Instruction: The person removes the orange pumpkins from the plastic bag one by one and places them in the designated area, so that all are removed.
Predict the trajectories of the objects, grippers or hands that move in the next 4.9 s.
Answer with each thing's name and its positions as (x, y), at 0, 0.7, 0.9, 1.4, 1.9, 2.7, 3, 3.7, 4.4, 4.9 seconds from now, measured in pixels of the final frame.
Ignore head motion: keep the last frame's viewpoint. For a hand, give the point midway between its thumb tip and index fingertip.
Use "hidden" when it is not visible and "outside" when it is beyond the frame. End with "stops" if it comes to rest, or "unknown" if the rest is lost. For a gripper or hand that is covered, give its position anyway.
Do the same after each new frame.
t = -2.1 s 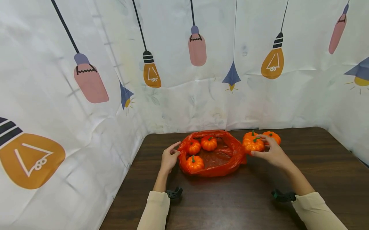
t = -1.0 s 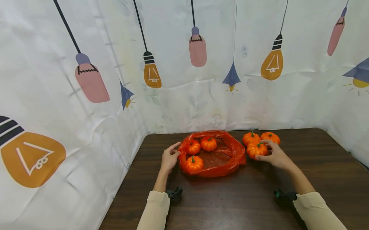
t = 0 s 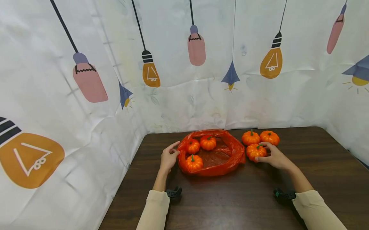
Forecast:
right hand: (254, 152) (253, 152) (254, 152) (254, 152) (256, 149) (242, 146) (228, 150) (199, 153) (190, 160) (190, 162)

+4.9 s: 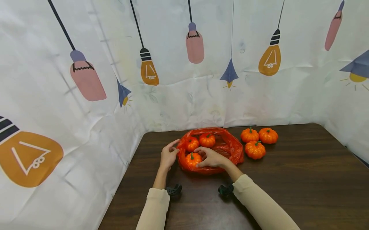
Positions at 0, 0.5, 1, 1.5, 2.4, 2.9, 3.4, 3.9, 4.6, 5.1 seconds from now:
small orange pumpkin: (193, 160) (194, 160) (195, 159) (197, 157) (205, 152) (214, 150) (224, 149) (230, 146) (238, 141) (249, 136)
right hand: (189, 160) (190, 161) (191, 159) (193, 156) (201, 151) (211, 149) (222, 149) (229, 145) (238, 140) (250, 135)

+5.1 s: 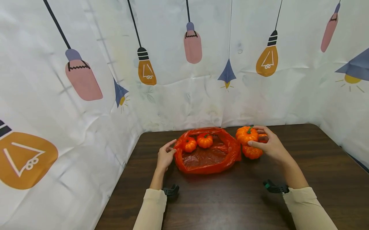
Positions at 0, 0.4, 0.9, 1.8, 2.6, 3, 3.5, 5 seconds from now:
small orange pumpkin: (247, 136) (257, 133) (267, 134) (273, 140) (273, 147) (272, 148) stops
right hand: (248, 135) (258, 132) (268, 132) (272, 139) (273, 146) (272, 148) (272, 149) (274, 142)

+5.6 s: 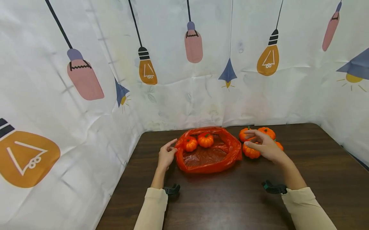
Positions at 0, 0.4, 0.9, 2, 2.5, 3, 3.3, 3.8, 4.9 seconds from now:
small orange pumpkin: (205, 140) (205, 140) (205, 140) (205, 140) (205, 141) (206, 142) (208, 142) (209, 142) (216, 144)
right hand: (240, 139) (217, 149) (205, 144) (200, 141) (202, 143) (203, 142) (203, 142) (205, 141) (213, 144)

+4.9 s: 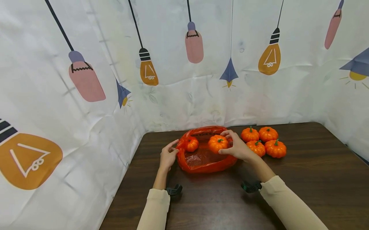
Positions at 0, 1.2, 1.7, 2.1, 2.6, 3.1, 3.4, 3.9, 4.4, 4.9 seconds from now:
small orange pumpkin: (218, 144) (235, 149) (244, 154) (253, 158) (260, 162) (262, 166) stops
right hand: (215, 144) (233, 149) (244, 154) (253, 158) (259, 163) (261, 166) (261, 166) (261, 166) (261, 166) (247, 149)

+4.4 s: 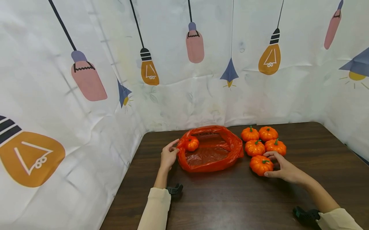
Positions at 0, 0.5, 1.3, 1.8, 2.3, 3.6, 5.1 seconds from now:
small orange pumpkin: (192, 144) (192, 144) (192, 144) (192, 144) (192, 143) (200, 146) (210, 144)
right hand: (261, 165) (247, 148) (199, 146) (191, 143) (188, 143) (196, 146) (206, 144)

